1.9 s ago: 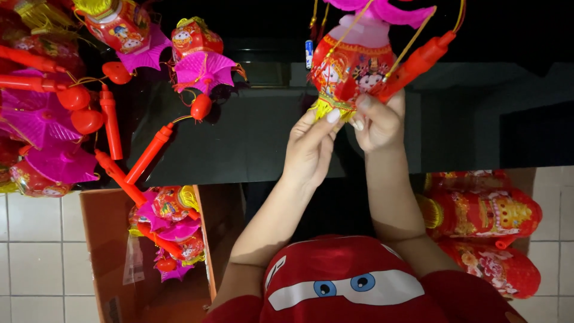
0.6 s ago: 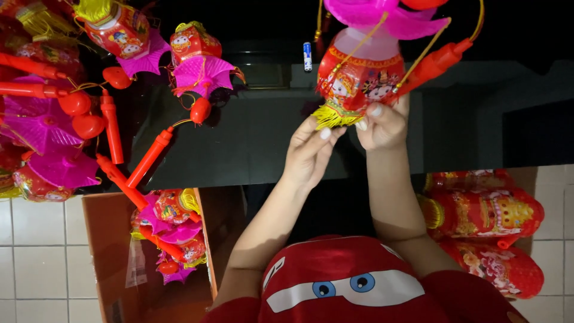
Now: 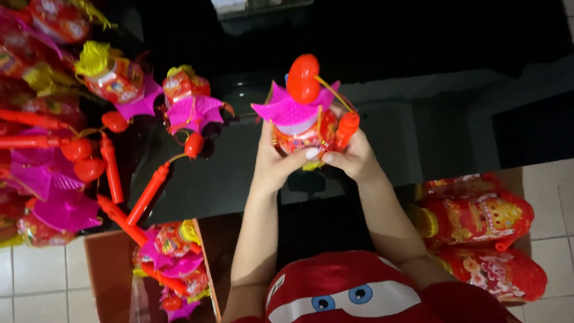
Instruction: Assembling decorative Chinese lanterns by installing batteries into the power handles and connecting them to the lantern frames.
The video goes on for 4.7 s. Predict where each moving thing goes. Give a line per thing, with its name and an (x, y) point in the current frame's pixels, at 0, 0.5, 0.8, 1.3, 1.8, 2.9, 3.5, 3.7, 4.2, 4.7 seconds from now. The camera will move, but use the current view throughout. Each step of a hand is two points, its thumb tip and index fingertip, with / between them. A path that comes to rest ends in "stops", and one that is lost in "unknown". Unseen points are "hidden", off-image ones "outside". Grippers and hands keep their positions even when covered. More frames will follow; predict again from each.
red lantern with pink roof and yellow tassel: (303, 127) (332, 136) (432, 180) (402, 291) (365, 254) (355, 169) (381, 182) (352, 177) (407, 164) (357, 155)
red plastic handle tube: (345, 131) (389, 87) (364, 142) (360, 133) (406, 126) (380, 96) (387, 90) (388, 90) (415, 79) (403, 87)
left hand: (321, 152)/(293, 104) (322, 160)/(296, 123) (312, 185)/(239, 105) (316, 209)/(303, 138) (329, 225)/(328, 177) (316, 198)/(297, 143) (294, 182)/(278, 130) (292, 177)/(291, 185) (265, 165)/(258, 158) (301, 170)/(304, 185)
right hand: (312, 158)/(321, 102) (380, 104)/(391, 84) (349, 156)/(352, 131) (364, 156)/(353, 130) (406, 140)/(392, 111) (385, 106)/(370, 86) (395, 99)/(368, 87) (392, 99)/(367, 92) (418, 92)/(392, 80) (408, 101)/(382, 88)

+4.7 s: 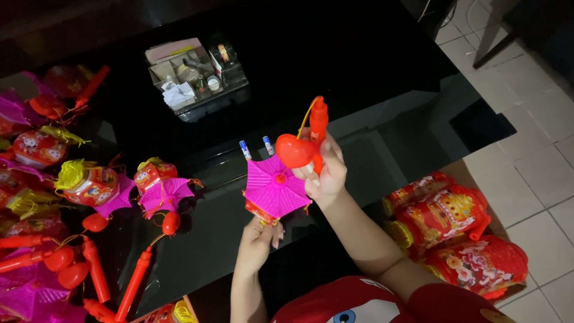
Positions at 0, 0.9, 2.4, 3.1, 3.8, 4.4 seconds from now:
red lantern with pink roof and yellow tassel: (273, 195) (277, 199) (242, 202) (210, 210) stops
red plastic handle tube: (318, 133) (320, 131) (275, 178) (289, 179) (281, 176) (279, 174)
left hand: (272, 219)/(278, 232) (276, 223)/(288, 224) (262, 213)/(214, 213) (273, 171)/(276, 163) (257, 174)/(258, 163) (251, 173)/(254, 164)
right hand: (326, 142)/(305, 138) (325, 138)/(303, 136) (279, 179)/(266, 169) (295, 177)/(284, 169) (294, 182)/(291, 169) (296, 180)/(292, 180)

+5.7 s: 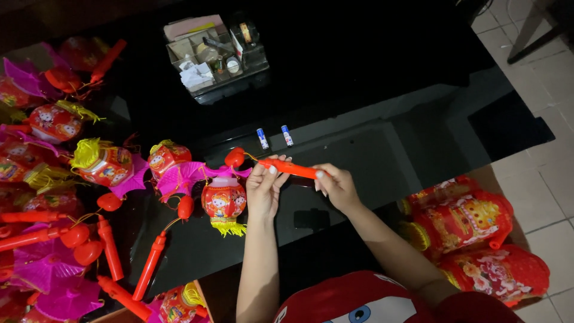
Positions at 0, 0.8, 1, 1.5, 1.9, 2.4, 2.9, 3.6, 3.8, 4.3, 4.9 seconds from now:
red plastic handle tube: (295, 170) (304, 171) (303, 174) (304, 173) (304, 174) (302, 175) (285, 170) (280, 162) (281, 162) (287, 165) (278, 173)
blue and white battery: (287, 135) (287, 135) (287, 135) (287, 135) (287, 135) (287, 135) (287, 135) (289, 137) (296, 130) (303, 143) hidden
left hand: (275, 166)/(276, 155) (278, 168)/(277, 158) (279, 169)/(277, 157) (279, 169)/(278, 157) (278, 169)/(277, 157) (271, 167)/(274, 161) (293, 175)/(283, 161) (279, 165)/(267, 170) (281, 165)/(266, 171) (291, 170)/(268, 178) (276, 178)/(259, 182)
right hand: (319, 173)/(311, 170) (313, 177)/(317, 165) (316, 178)/(311, 169) (310, 178)/(310, 163) (315, 178)/(317, 185) (313, 179)/(315, 172) (303, 180)/(299, 180) (294, 143)/(294, 137) (304, 130)/(303, 124) (309, 136)/(302, 128) (259, 154)/(263, 135)

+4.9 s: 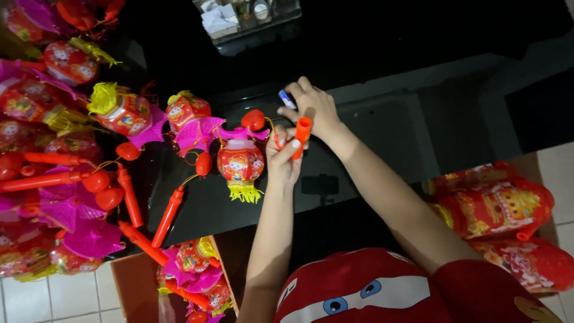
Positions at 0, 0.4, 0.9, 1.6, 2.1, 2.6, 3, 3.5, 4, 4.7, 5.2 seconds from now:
red plastic handle tube: (301, 136) (302, 132) (310, 132) (342, 109) (319, 130) (318, 125) (320, 124) (320, 124) (325, 127) (320, 121) (320, 123)
blue and white battery: (287, 100) (322, 92) hidden hidden hidden hidden hidden hidden hidden hidden hidden
left hand: (300, 142)/(281, 144) (302, 136)/(282, 142) (311, 134)/(290, 141) (281, 119)/(284, 120) (287, 97)/(295, 85) (297, 102)/(297, 99) (299, 104)/(299, 98) (300, 107)/(302, 95) (307, 110)/(305, 97) (308, 111)/(307, 96) (312, 117)/(309, 105)
right hand: (282, 114)/(288, 93) (327, 90)/(321, 83) (316, 105)/(301, 105) (347, 109)/(341, 99) (318, 137)/(317, 119) (320, 133)/(320, 121) (325, 133)/(324, 120) (321, 134)/(323, 120) (322, 135)/(330, 122) (329, 130)/(322, 120) (330, 130)/(324, 122)

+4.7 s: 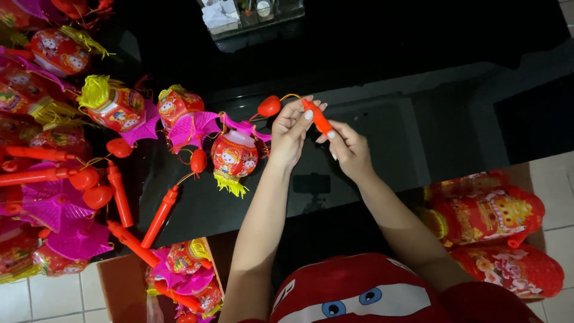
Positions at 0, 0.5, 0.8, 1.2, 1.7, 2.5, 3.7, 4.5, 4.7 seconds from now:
red lantern with pink roof and yellow tassel: (234, 154) (234, 154) (234, 154) (234, 154) (234, 154) (276, 163) (303, 122) (287, 116) (290, 119)
red plastic handle tube: (322, 123) (323, 125) (329, 130) (329, 133) (328, 139) (358, 163) (368, 71) (343, 88) (337, 93)
left hand: (311, 113)/(310, 97) (315, 119)/(312, 107) (318, 119)/(313, 107) (320, 121)/(315, 107) (321, 126)/(317, 111) (328, 225)/(335, 164) (316, 138)/(292, 96) (286, 128)/(268, 101) (285, 130)/(271, 105)
right hand: (331, 132)/(324, 122) (332, 133)/(326, 124) (324, 137)/(331, 126) (317, 145)/(332, 124) (331, 138)/(319, 136) (372, 162)/(351, 177) (379, 76)/(356, 85) (356, 87)/(338, 111) (349, 93)/(332, 115)

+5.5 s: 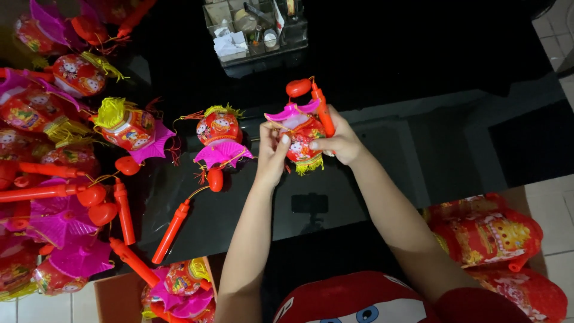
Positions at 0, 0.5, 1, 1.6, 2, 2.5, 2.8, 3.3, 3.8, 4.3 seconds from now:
red lantern with pink roof and yellow tassel: (302, 137) (311, 126) (313, 120) (316, 115) (307, 116) (316, 110) (314, 125) (315, 132) (305, 128) (326, 110)
red plastic handle tube: (324, 113) (335, 103) (345, 108) (352, 107) (333, 121) (349, 111) (349, 111) (347, 110) (339, 115) (360, 103)
left hand: (287, 137)/(282, 128) (273, 124)/(283, 132) (287, 138)/(277, 123) (275, 138)/(286, 146) (300, 146)/(286, 128) (283, 142)/(288, 136) (275, 135)/(263, 107) (285, 134)/(286, 125) (316, 157)/(314, 160) (311, 152)/(323, 153)
right hand: (306, 147)/(308, 111) (317, 138)/(324, 101) (317, 147)/(338, 91) (317, 143)/(344, 94) (301, 141)/(331, 106) (313, 134)/(342, 103) (320, 149)/(338, 98) (329, 149)/(334, 104) (316, 149)/(329, 96) (329, 133)/(349, 93)

